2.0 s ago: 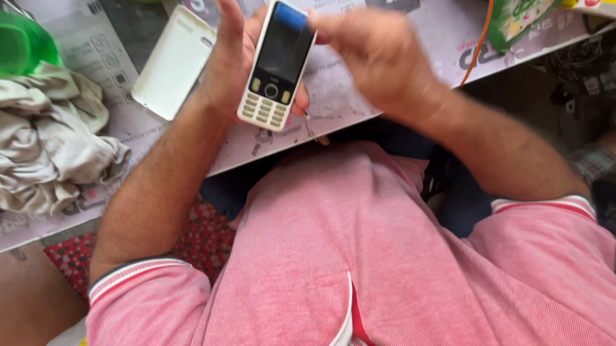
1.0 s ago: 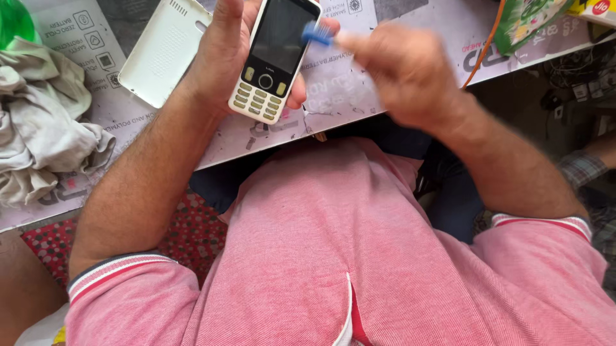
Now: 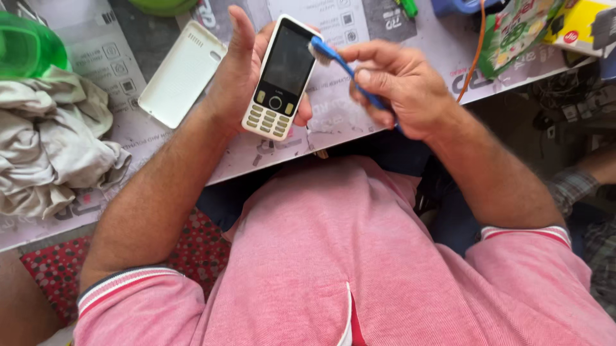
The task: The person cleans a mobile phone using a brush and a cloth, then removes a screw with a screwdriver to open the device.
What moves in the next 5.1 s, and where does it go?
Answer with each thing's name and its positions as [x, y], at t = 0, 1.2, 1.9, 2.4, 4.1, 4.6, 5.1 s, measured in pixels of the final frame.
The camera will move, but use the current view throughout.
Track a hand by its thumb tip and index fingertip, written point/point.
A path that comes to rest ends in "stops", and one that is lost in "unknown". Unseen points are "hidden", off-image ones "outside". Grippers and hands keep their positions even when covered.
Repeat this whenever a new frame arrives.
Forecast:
white keypad mobile phone: [282, 78] [277, 70] [264, 65] [266, 49] [277, 39] hidden hidden
blue toothbrush: [356, 79] outside [349, 27] [331, 20] stops
off-white cloth: [56, 144] [56, 144] [56, 144] [56, 144] hidden [256, 90] [508, 94]
left hand: [224, 8]/[313, 32] outside/[326, 46] outside/[311, 20] [271, 3]/[313, 29] [311, 51]/[304, 7] [280, 83]/[263, 45] unknown
right hand: [358, 74]/[337, 58] outside outside/[330, 13] [205, 114]/[198, 90] unknown

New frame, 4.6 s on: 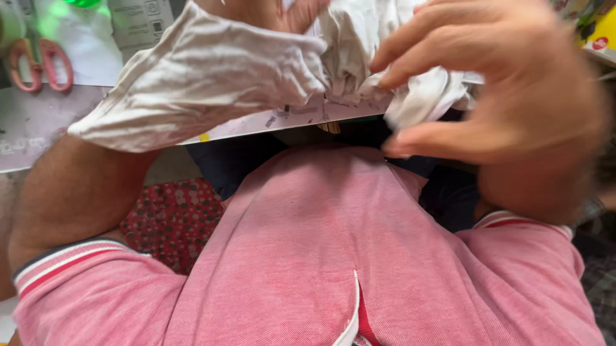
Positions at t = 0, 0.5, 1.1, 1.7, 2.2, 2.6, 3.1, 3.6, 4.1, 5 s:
white keypad mobile phone: hidden hidden [308, 1] outside [326, 38] [331, 35] [336, 33] stops
blue toothbrush: [366, 12] [366, 12] [366, 12] [366, 12] [366, 12] [351, 33] outside [386, 5] [384, 14] hidden
off-white cloth: [289, 67] [541, 103] [362, 90] [335, 68] [401, 54] [448, 43] [439, 22] outside [422, 2] [536, 31]
right hand: [377, 112]/[397, 31] [434, 78]/[447, 46] [312, 24]/outside [334, 31]/[330, 1] outside [466, 29]/outside outside outside outside outside

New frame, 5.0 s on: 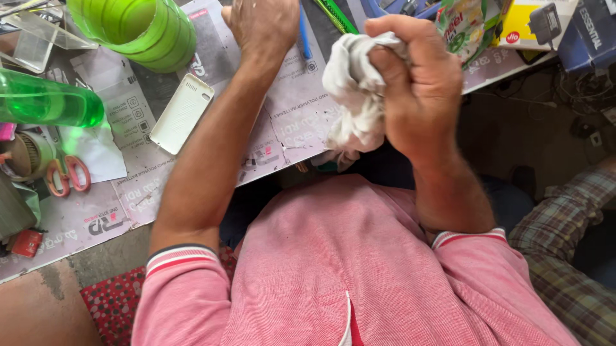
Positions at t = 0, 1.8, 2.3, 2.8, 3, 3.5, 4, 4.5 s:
white keypad mobile phone: [236, 124] [236, 124] [236, 124] [260, 102] [262, 111] [234, 110] [221, 117] [225, 126]
off-white cloth: [358, 94] [291, 118] [286, 136] [318, 111] [318, 124] [295, 116] [318, 117] [263, 112]
right hand: [377, 47]/[380, 35] [293, 79]/[295, 59] [284, 111]/[278, 91] [344, 77]/[348, 57] [334, 63]/[334, 60] [295, 56]/[303, 58] [303, 63]/[303, 67] [235, 106]/[214, 99]

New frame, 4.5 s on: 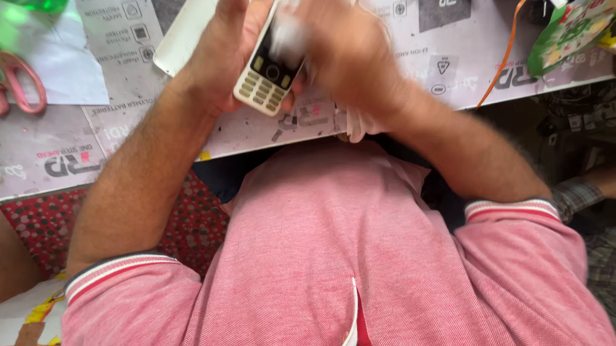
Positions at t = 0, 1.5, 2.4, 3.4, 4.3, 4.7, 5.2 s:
white keypad mobile phone: [271, 60] [269, 80] [305, 62] [312, 69] [321, 51] [312, 49] [305, 41]
off-white cloth: [332, 53] [346, 60] [376, 108] [341, 71] [375, 107] [381, 83] [355, 85]
left hand: outside/[315, 4] outside/[308, 27] outside/[329, 28] [284, 10]/[329, 23] [290, 1]/[335, 14] outside/[322, 1] [328, 60]/[315, 1]
right hand: [292, 31]/[269, 14] [265, 78]/[246, 55] [315, 37]/[301, 16] [309, 70]/[307, 62] [318, 65]/[312, 54] [383, 19]/[374, 29] [346, 86]/[349, 60]

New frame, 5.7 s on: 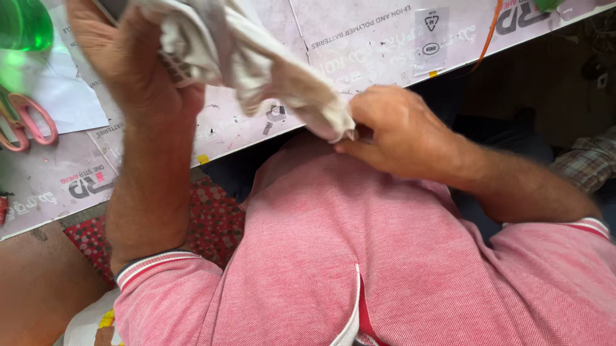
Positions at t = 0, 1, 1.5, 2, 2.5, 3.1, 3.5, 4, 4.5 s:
white keypad mobile phone: [171, 60] [251, 47] [246, 43] [271, 42] [250, 35] [238, 54] [252, 48] [248, 51] [242, 35]
off-white cloth: [250, 62] [339, 94] [334, 66] [346, 87] [344, 87] [330, 61] [314, 58] [330, 95] [299, 60]
white phone back cover: [161, 45] [161, 45] [161, 45] [161, 45] [125, 55] [80, 53] stops
left hand: outside [187, 6]/[280, 5] outside/[282, 9] [286, 36]/[276, 13] [266, 60]/[213, 20] [252, 99]/[206, 51] [259, 95]/[217, 59] [262, 94]/[216, 56] [259, 87]/[141, 19]
right hand: [341, 151]/[346, 124] [281, 66]/[270, 29] [291, 83]/[247, 28] [319, 27]/outside [320, 27]/[311, 5] [307, 89]/[281, 50] [267, 65]/[240, 28] [264, 45]/[244, 27] [272, 83]/[253, 66]

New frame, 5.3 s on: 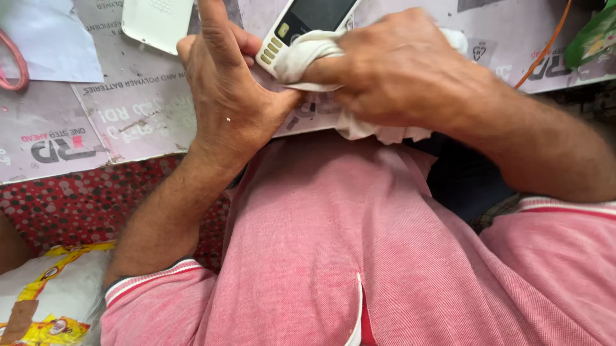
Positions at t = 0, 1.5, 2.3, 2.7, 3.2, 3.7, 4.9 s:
white keypad mobile phone: [303, 24] [311, 29] [304, 11] [298, 21] stops
off-white cloth: [361, 82] [387, 72] [394, 96] [398, 103] [382, 97] [390, 99] [370, 73]
left hand: [313, 81]/outside [304, 86]/outside [316, 88]/[267, 30] [314, 91]/[266, 28] [315, 87]/[263, 28] [309, 87]/[264, 30] [306, 79]/[261, 34]
right hand: [336, 89]/[307, 70] [350, 85]/[330, 60] [369, 17]/outside [346, 30]/outside [332, 17]/outside [353, 38]/[334, 8] [334, 152]/[333, 50]

